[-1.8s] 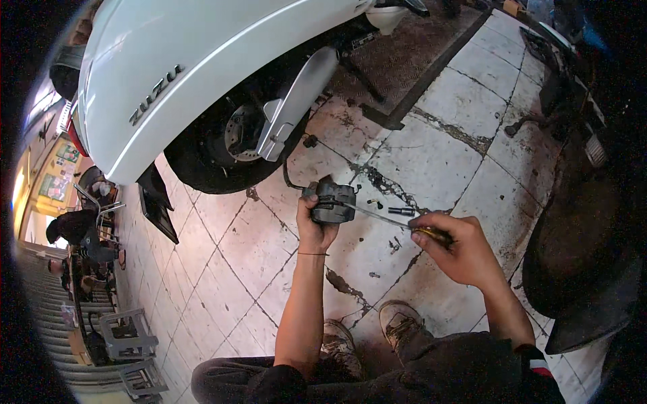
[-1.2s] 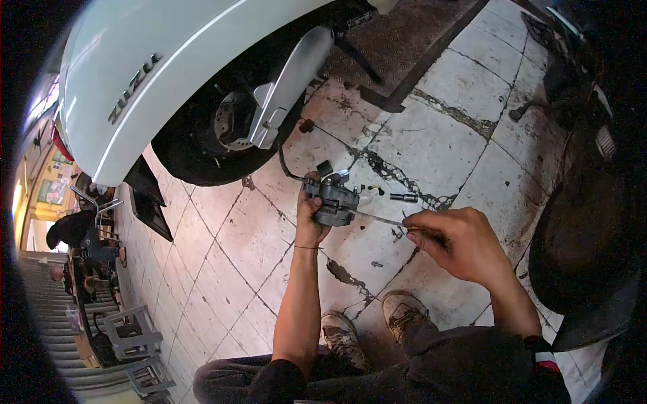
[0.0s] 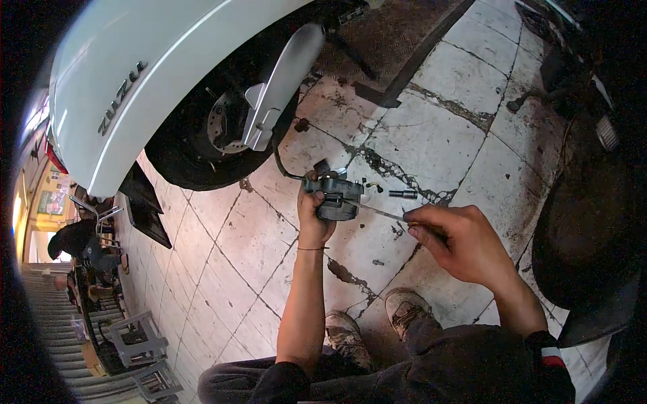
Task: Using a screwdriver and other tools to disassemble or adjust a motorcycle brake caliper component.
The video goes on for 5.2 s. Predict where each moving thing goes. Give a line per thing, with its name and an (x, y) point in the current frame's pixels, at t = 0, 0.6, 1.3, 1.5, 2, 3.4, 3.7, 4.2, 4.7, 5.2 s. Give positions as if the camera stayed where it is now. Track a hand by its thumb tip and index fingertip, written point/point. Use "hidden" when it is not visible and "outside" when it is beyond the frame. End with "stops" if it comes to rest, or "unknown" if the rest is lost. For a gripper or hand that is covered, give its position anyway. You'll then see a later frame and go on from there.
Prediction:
long screwdriver with black and yellow handle: (398, 217) (403, 212) (400, 216) (396, 207) (393, 220) (399, 218) (400, 220) (392, 228) (391, 232) (401, 225)
left hand: (319, 190)/(319, 167) (320, 188)/(320, 167) (323, 187)/(324, 174) (317, 182)/(321, 166) (313, 187)/(316, 167) (321, 183)/(319, 167) (321, 184)/(320, 167) (324, 188)/(315, 166) (341, 194)/(325, 172) (345, 194)/(327, 169)
right hand: (416, 229)/(414, 217) (424, 218)/(421, 212) (417, 215)/(412, 211) (408, 215)/(410, 202) (404, 223)/(404, 226) (413, 222)/(414, 227) (413, 225)/(409, 236) (406, 236)/(406, 242) (405, 243)/(404, 245) (422, 236)/(422, 241)

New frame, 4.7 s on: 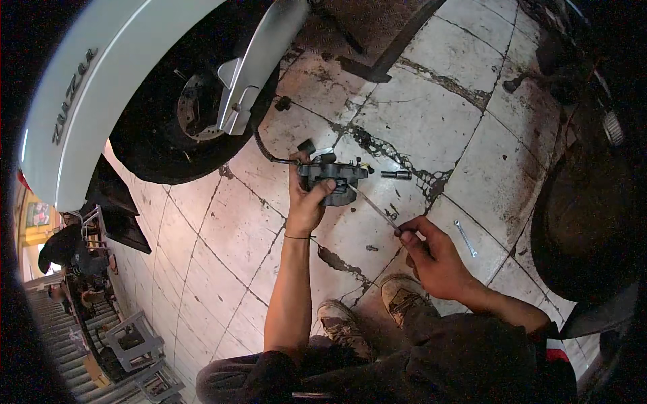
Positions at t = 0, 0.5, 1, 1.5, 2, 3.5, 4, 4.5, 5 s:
dark grey brake caliper: (334, 181) (327, 180) (327, 181) (327, 184) (323, 180) (324, 185) (318, 209) (318, 209) (313, 211)
long screwdriver with black and yellow handle: (388, 220) (399, 213) (407, 199) (406, 213) (411, 199) (399, 214) (409, 282) (408, 264) (407, 231)
left hand: (330, 178)/(310, 155) (334, 179)/(312, 152) (329, 179)/(309, 151) (326, 182)/(309, 149) (314, 175)/(301, 148) (319, 182)/(306, 148) (310, 194)/(318, 180) (290, 196)/(328, 176) (305, 185)/(320, 188)
right hand: (403, 231)/(402, 232) (422, 224)/(422, 228) (421, 202)/(420, 200) (420, 213)/(416, 218) (426, 201)/(426, 202) (419, 221)/(417, 223) (405, 231)/(404, 218) (428, 263)/(425, 248) (435, 246)/(431, 235)

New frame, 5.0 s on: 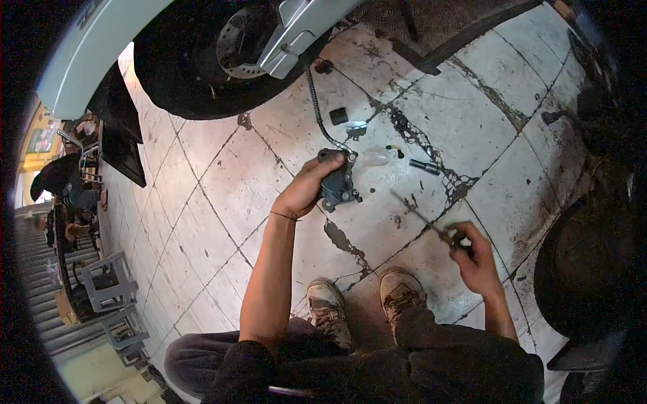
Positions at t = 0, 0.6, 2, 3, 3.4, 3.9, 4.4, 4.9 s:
long screwdriver with black and yellow handle: (432, 224) (410, 189) (404, 179) (401, 157) (391, 164) (420, 178) (400, 194) (428, 178)
left hand: (336, 150)/(349, 157) (337, 152)/(353, 158) (338, 150)/(362, 151) (343, 153)/(355, 155) (340, 153)/(352, 154) (332, 154)/(343, 156) (338, 153)/(347, 151) (337, 150)/(355, 152)
right hand: (452, 248)/(451, 235) (434, 203)/(433, 189) (423, 185)/(416, 175) (423, 161)/(427, 151) (411, 169)/(412, 164) (430, 192)/(436, 185) (401, 200)/(408, 193) (437, 186)/(446, 186)

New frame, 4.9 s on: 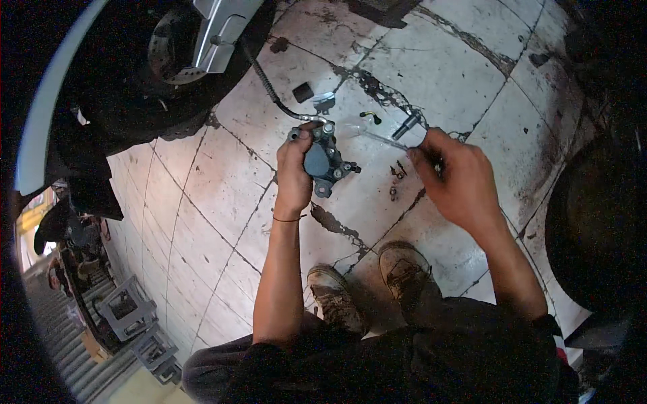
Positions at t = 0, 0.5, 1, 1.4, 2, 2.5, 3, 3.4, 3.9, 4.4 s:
long screwdriver with black and yellow handle: (404, 147) (383, 169) (423, 156) (394, 172) (388, 170) (387, 170) (387, 166) (383, 166) (386, 165) (376, 172)
right hand: (421, 152)/(431, 150) (393, 174)/(398, 165) (435, 155)/(438, 152) (403, 176)/(417, 179) (397, 178)/(408, 174) (399, 184)/(394, 169) (397, 174)/(408, 165) (405, 178)/(383, 160) (394, 166)/(404, 160) (383, 172)/(391, 172)

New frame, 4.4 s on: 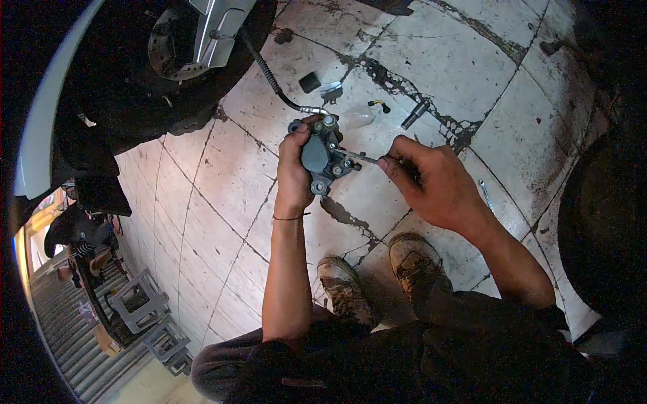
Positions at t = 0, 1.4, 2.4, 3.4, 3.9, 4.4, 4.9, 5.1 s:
long screwdriver with black and yellow handle: (382, 163) (385, 162) (379, 167) (380, 164) (378, 156) (380, 156) (382, 148) (381, 136)
left hand: (301, 126)/(325, 116) (300, 125)/(323, 115) (301, 130)/(322, 122) (308, 130)/(323, 120) (327, 133)/(326, 118) (316, 134)/(324, 121) (312, 133)/(326, 119) (312, 131)/(327, 118)
right hand: (389, 163)/(398, 162) (392, 164)/(399, 163) (381, 166)/(395, 170) (385, 163)/(398, 166) (392, 157)/(386, 147) (384, 157)/(394, 154) (391, 151)/(399, 141) (387, 137)/(394, 124)

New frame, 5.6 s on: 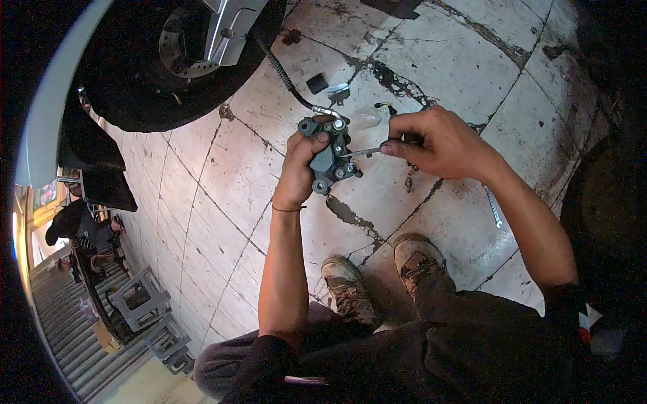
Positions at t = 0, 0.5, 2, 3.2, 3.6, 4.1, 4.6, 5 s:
long screwdriver with black and yellow handle: (388, 147) (385, 145) (386, 159) (383, 163) (386, 159) (382, 145) (382, 156) (377, 158)
right hand: (390, 148)/(404, 142) (385, 147)/(400, 137) (392, 165)/(399, 158) (381, 162)/(398, 168) (382, 156)/(399, 169) (379, 148)/(402, 146) (379, 152)/(403, 165) (378, 157)/(398, 174)

